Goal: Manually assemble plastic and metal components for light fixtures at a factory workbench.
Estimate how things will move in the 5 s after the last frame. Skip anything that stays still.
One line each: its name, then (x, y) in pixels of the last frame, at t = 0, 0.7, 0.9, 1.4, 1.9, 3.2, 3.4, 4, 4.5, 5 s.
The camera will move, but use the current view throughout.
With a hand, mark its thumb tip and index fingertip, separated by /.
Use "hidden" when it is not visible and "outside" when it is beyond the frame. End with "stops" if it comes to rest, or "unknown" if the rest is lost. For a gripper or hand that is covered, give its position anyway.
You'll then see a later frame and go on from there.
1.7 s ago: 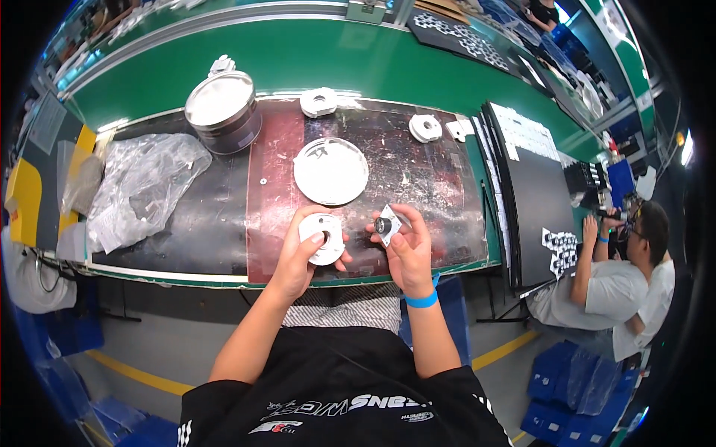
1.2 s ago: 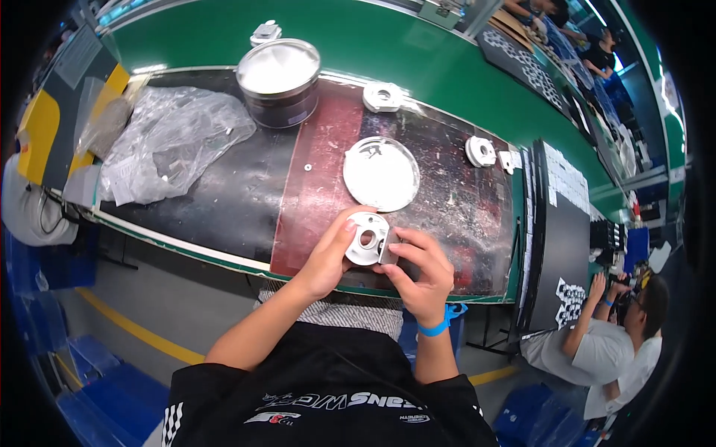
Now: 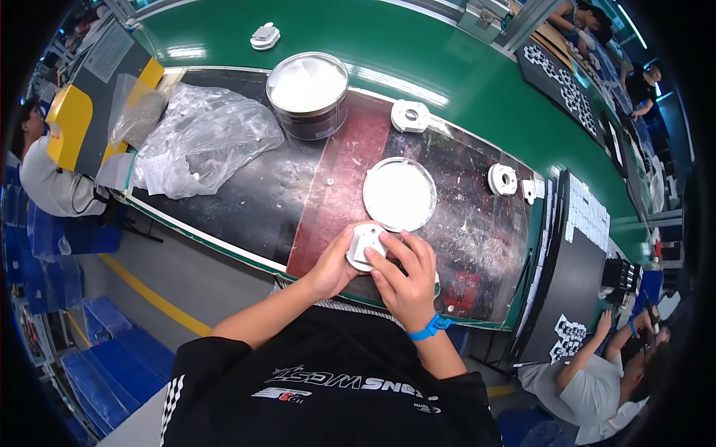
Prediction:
white round plastic housing: (366, 246) (369, 252) (369, 251) (373, 256) (358, 255) (362, 252) (361, 252) (361, 251) (367, 259) (337, 272)
square metal plate with black lens: (367, 249) (370, 254) (372, 255) (377, 260) (356, 263) (359, 257) (359, 258) (358, 256) (366, 264) (337, 277)
left hand: (351, 229)/(376, 224) (366, 251)/(380, 231) (376, 262)/(380, 230) (386, 270)/(378, 233) (367, 265)/(368, 235) (370, 260)/(371, 229) (369, 261)/(371, 230) (368, 259)/(369, 229) (373, 269)/(376, 241) (335, 289)/(346, 253)
right hand: (377, 271)/(372, 253) (377, 270)/(386, 246) (384, 273)/(390, 251) (396, 282)/(382, 263) (498, 295)/(503, 281) (546, 335)/(562, 339) (544, 331)/(559, 334) (546, 324)/(553, 326) (495, 278)/(502, 271) (259, 202)/(253, 190)

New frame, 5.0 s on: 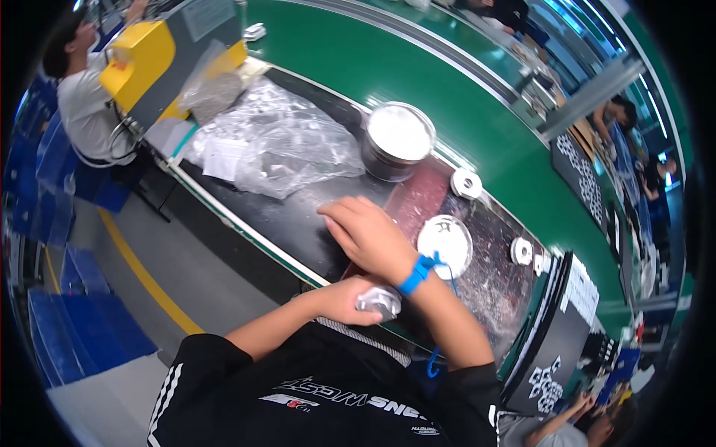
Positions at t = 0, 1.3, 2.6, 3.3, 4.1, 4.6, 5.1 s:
white round plastic housing: (379, 303) (375, 297) (383, 298) (383, 288) (377, 287) (396, 272) (398, 278)
square metal plate with black lens: (378, 307) hidden (381, 304) (382, 295) (374, 295) (393, 278) (398, 286)
white plastic pin: hidden hidden hidden hidden (383, 235) (448, 309) (460, 278)
clear plastic bag of pins: (274, 140) (249, 142) (261, 140) (270, 143) (281, 146) stops
handful of white plastic pins: hidden (230, 147) (308, 174) (321, 198) (341, 193) stops
left hand: (375, 317)/(391, 288) (384, 317)/(402, 284) (383, 318)/(401, 290) (388, 306)/(400, 277) (384, 305)/(395, 277) (401, 282)/(404, 257) (405, 290)/(406, 262)
right hand: (334, 223)/(329, 211) (229, 171)/(218, 154) (302, 178)/(305, 168) (335, 184)/(331, 176) (393, 244)/(397, 239) (450, 320)/(454, 318) (463, 290)/(468, 286)

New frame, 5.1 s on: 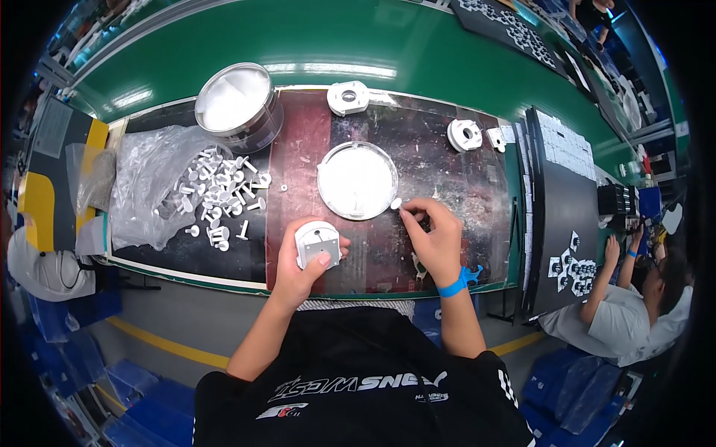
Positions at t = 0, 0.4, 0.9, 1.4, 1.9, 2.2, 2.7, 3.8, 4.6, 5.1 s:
white round plastic housing: (317, 245) (317, 247) (314, 247) (314, 248) (346, 257) (359, 265) (365, 268) (115, 117) (165, 62) (165, 62)
white round plastic housing: (348, 97) (348, 97) (348, 97) (348, 97) (348, 97) (348, 97) (348, 97) (348, 97) (346, 99) (368, 273)
square metal plate with black lens: (321, 253) (321, 255) (322, 256) (323, 256) (349, 259) (361, 267) (366, 270) hidden hidden hidden
white plastic pin: (397, 203) (396, 202) (390, 204) (390, 197) (397, 220) (383, 225) (385, 231) (144, 85) hidden hidden
left hand: (328, 254)/(321, 221) (329, 257)/(321, 223) (329, 258)/(322, 223) (329, 259)/(323, 225) (353, 262)/(349, 226) (368, 269)/(365, 235) (372, 271)/(371, 239) (149, 103)/(158, 91) (174, 53)/(167, 52) (370, 243)/(390, 227)
right hand: (408, 215)/(412, 208) (405, 213)/(408, 206) (400, 211)/(396, 205) (398, 208)/(394, 194) (399, 228)/(401, 204) (386, 232)/(388, 212) (388, 240)/(391, 223) (435, 257)/(444, 228) (353, 117)/(350, 79) (368, 264)/(366, 256)

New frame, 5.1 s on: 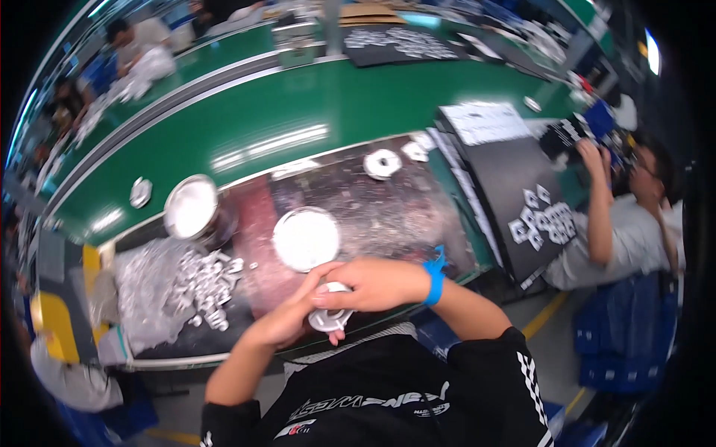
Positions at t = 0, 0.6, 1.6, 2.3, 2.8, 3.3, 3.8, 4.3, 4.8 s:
white round plastic housing: (330, 307) (345, 312) (326, 295) (322, 295) (325, 303) (320, 306) (311, 309) (276, 339) (256, 364)
square metal plate with black lens: (519, 230) (523, 231) (359, 303) (341, 306) (314, 308) (306, 313) (298, 317) (265, 346) (249, 370)
left hand: (320, 283)/(341, 267) (327, 297)/(348, 287) (345, 303)/(330, 282) (343, 301)/(320, 277) (305, 295)/(320, 275) (300, 295)/(320, 279) (292, 302)/(311, 285) (276, 336)/(277, 314) (258, 363)/(253, 348)
right hand: (323, 300)/(327, 296) (516, 235)/(525, 230) (360, 321)/(366, 282) (352, 319)/(357, 290) (347, 313)/(333, 300) (340, 317)/(326, 306) (332, 322)/(318, 311) (293, 307)/(282, 299) (227, 303)/(230, 299)

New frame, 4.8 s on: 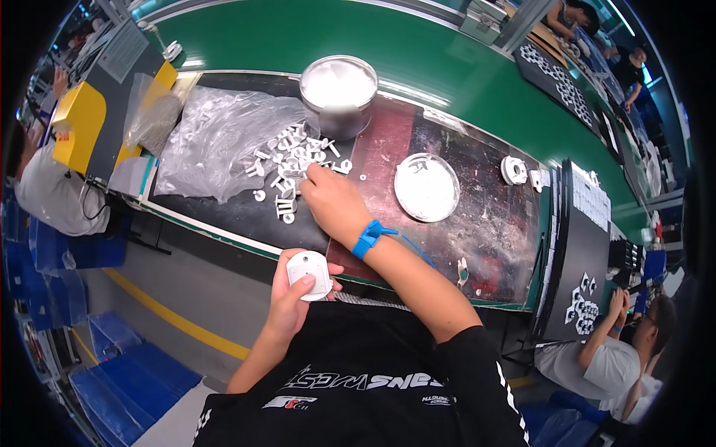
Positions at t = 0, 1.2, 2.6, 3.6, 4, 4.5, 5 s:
white round plastic housing: (309, 275) (381, 232) (432, 253) (439, 82) (492, 94) stops
white round plastic housing: (514, 170) (514, 170) (514, 170) (513, 170) (483, 230) (453, 266) (452, 251)
square metal plate with black lens: (310, 279) (370, 247) (411, 265) hidden hidden hidden hidden
square metal plate with black lens: hidden hidden hidden (585, 310) (585, 310) (573, 315) (492, 289)
white plastic pin: hidden (448, 208) (425, 235) hidden hidden hidden hidden
left hand: (313, 275)/(311, 256) (374, 243)/(373, 225) (417, 258)/(418, 244) (436, 79)/(411, 62) (484, 181)/(486, 201) (455, 244)/(465, 243) (462, 277)/(455, 224)
right hand: (307, 196)/(313, 193) (447, 217)/(452, 198) (435, 240)/(425, 233) (502, 180)/(530, 161) (481, 256)/(523, 219) (566, 317)/(575, 318) (477, 295)/(493, 283)

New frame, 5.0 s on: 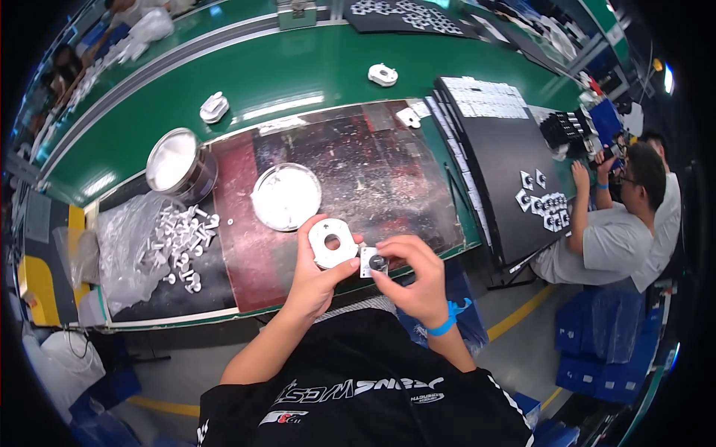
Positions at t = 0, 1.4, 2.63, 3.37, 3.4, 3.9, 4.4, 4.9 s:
white round plastic housing: (332, 242) (287, 262) (215, 314) (218, 298) (218, 298) (233, 286) (248, 274) (266, 276)
square metal plate with black lens: (374, 263) (280, 265) (223, 316) (226, 301) (226, 301) (239, 289) (253, 277) (270, 278)
white plastic pin: hidden (208, 224) (216, 218) (276, 239) (293, 224) (282, 199) (292, 233) (291, 233)
left hand: (354, 261)/(324, 216) (279, 249)/(296, 232) (232, 308)/(228, 284) (233, 294)/(231, 272) (234, 295)/(232, 272) unknown
right hand: (383, 270)/(391, 250) (315, 276)/(299, 261) (222, 216)/(217, 207) (289, 245)/(286, 241) (294, 231)/(291, 226) (297, 202)/(288, 195) (295, 244)/(293, 209) (295, 238)/(294, 220)

